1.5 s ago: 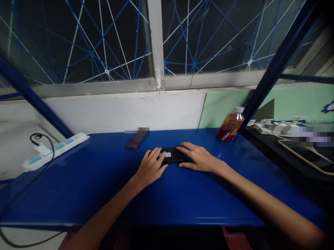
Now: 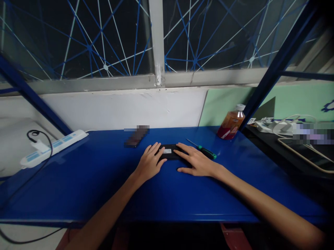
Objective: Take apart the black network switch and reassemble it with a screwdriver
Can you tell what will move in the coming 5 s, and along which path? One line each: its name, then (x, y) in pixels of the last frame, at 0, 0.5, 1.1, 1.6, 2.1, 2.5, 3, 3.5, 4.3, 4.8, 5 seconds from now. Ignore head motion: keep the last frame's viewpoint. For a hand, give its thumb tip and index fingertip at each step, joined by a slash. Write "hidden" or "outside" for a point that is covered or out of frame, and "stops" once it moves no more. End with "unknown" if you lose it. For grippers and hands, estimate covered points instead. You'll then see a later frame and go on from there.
switch base with green circuit board: (169, 152) (168, 152) (169, 152) (168, 153) (169, 155) (169, 157) (170, 161) (171, 167) (165, 160) (165, 154) (167, 155)
left hand: (165, 158)/(165, 149) (167, 162)/(164, 151) (167, 162)/(165, 150) (168, 165)/(164, 152) (169, 165)/(165, 150) (169, 168)/(164, 152) (171, 171)/(164, 155) (172, 174)/(161, 161) (156, 166)/(155, 158) (153, 155)/(152, 150) (153, 152)/(154, 149)
right hand: (180, 171)/(175, 150) (180, 173)/(174, 151) (180, 177)/(175, 152) (180, 176)/(176, 155) (180, 173)/(177, 157) (180, 174)/(179, 160) (180, 177)/(176, 154) (181, 182)/(178, 160) (180, 164)/(178, 158) (182, 156)/(179, 148) (183, 154)/(179, 148)

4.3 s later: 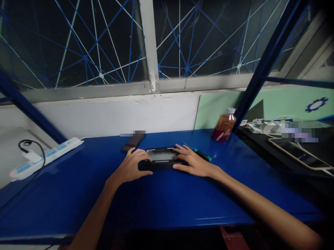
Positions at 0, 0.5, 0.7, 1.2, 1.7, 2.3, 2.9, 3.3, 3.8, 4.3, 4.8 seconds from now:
green and black screwdriver: (200, 153) (200, 153) (200, 153) (200, 153) (200, 153) (200, 153) (199, 151) (196, 143) (200, 135) (187, 137) (185, 140)
switch base with green circuit board: (162, 165) (161, 159) (164, 160) (168, 171) (169, 174) (168, 170) stops
left hand: (152, 172)/(152, 163) (149, 160)/(149, 155) (149, 157)/(150, 155) (153, 162)/(153, 165) (155, 164)/(157, 167) (154, 161)/(152, 164) (154, 159)/(152, 159) (171, 182)/(170, 163) (170, 179)/(170, 161) (181, 155)/(183, 153) (181, 154)/(182, 158)
right hand: (176, 169)/(174, 162) (178, 160)/(175, 153) (178, 159)/(175, 152) (181, 160)/(182, 162) (181, 164)/(183, 167) (180, 159)/(184, 159) (193, 151)/(204, 151) (193, 146)/(198, 146) (202, 132)/(203, 133) (179, 140)/(186, 139) (177, 143)/(184, 142)

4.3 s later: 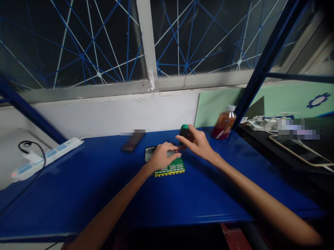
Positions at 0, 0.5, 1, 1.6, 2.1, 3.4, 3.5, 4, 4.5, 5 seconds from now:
green and black screwdriver: (183, 136) (181, 139) (180, 139) (177, 140) (179, 140) stops
right hand: (178, 138)/(185, 137) (177, 141)/(184, 141) (176, 144)/(181, 142) (176, 146)/(178, 140) (175, 146)/(175, 141) (176, 145)/(177, 142) (176, 145)/(178, 143) (177, 144)/(176, 139) stops

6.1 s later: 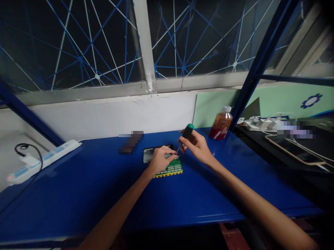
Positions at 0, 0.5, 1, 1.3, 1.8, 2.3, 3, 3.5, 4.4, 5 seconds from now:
green and black screwdriver: (186, 135) (208, 121) (198, 124) (171, 137) (169, 145) (168, 149) (166, 149) (167, 150) stops
left hand: (177, 156)/(179, 154) (178, 149)/(181, 150) (175, 151)/(177, 150) (169, 161)/(168, 157) (167, 162)/(168, 164) (169, 168)/(168, 169) (169, 170)/(167, 167) (169, 170)/(165, 168) (169, 169)/(167, 168) (169, 169)/(168, 168)
right hand: (181, 138)/(180, 134) (203, 122)/(203, 119) (192, 125)/(195, 122) (166, 144)/(172, 143) (166, 151)/(169, 151) (165, 157)/(169, 156) (161, 156)/(166, 153) (161, 158)/(162, 151) stops

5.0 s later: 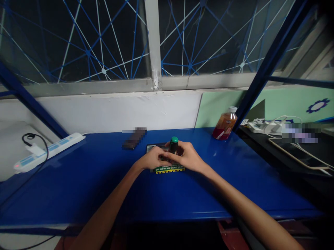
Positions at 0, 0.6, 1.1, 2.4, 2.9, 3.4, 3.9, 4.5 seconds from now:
green and black screwdriver: (173, 146) (173, 146) (174, 146) (174, 146) (173, 145) (173, 146) (177, 145) (193, 133)
right hand: (166, 155)/(166, 149) (166, 154)/(166, 149) (166, 155)/(166, 149) (166, 154)/(166, 149) (166, 154)/(166, 150) (166, 154)/(166, 150) (168, 151)/(168, 148) (183, 135)/(183, 135)

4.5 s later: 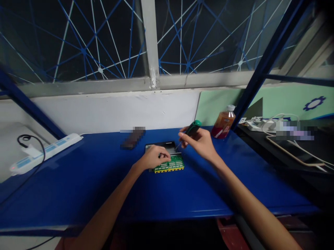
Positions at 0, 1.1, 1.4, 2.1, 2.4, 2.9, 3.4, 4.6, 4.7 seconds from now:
green and black screwdriver: (190, 132) (178, 133) (162, 135) (160, 139) (157, 139) (154, 137) (154, 139) stops
left hand: (171, 159)/(170, 160) (163, 149)/(163, 148) (157, 155)/(158, 153) (158, 156)/(160, 156) (157, 156)/(159, 154) (157, 157)/(157, 155) stops
right hand: (181, 134)/(181, 134) (171, 136)/(173, 142) (154, 140)/(160, 146) (154, 145)/(158, 150) (152, 147)/(159, 149) (149, 140)/(152, 138) (148, 143)/(153, 138) (151, 144)/(148, 134) (150, 146)/(149, 135)

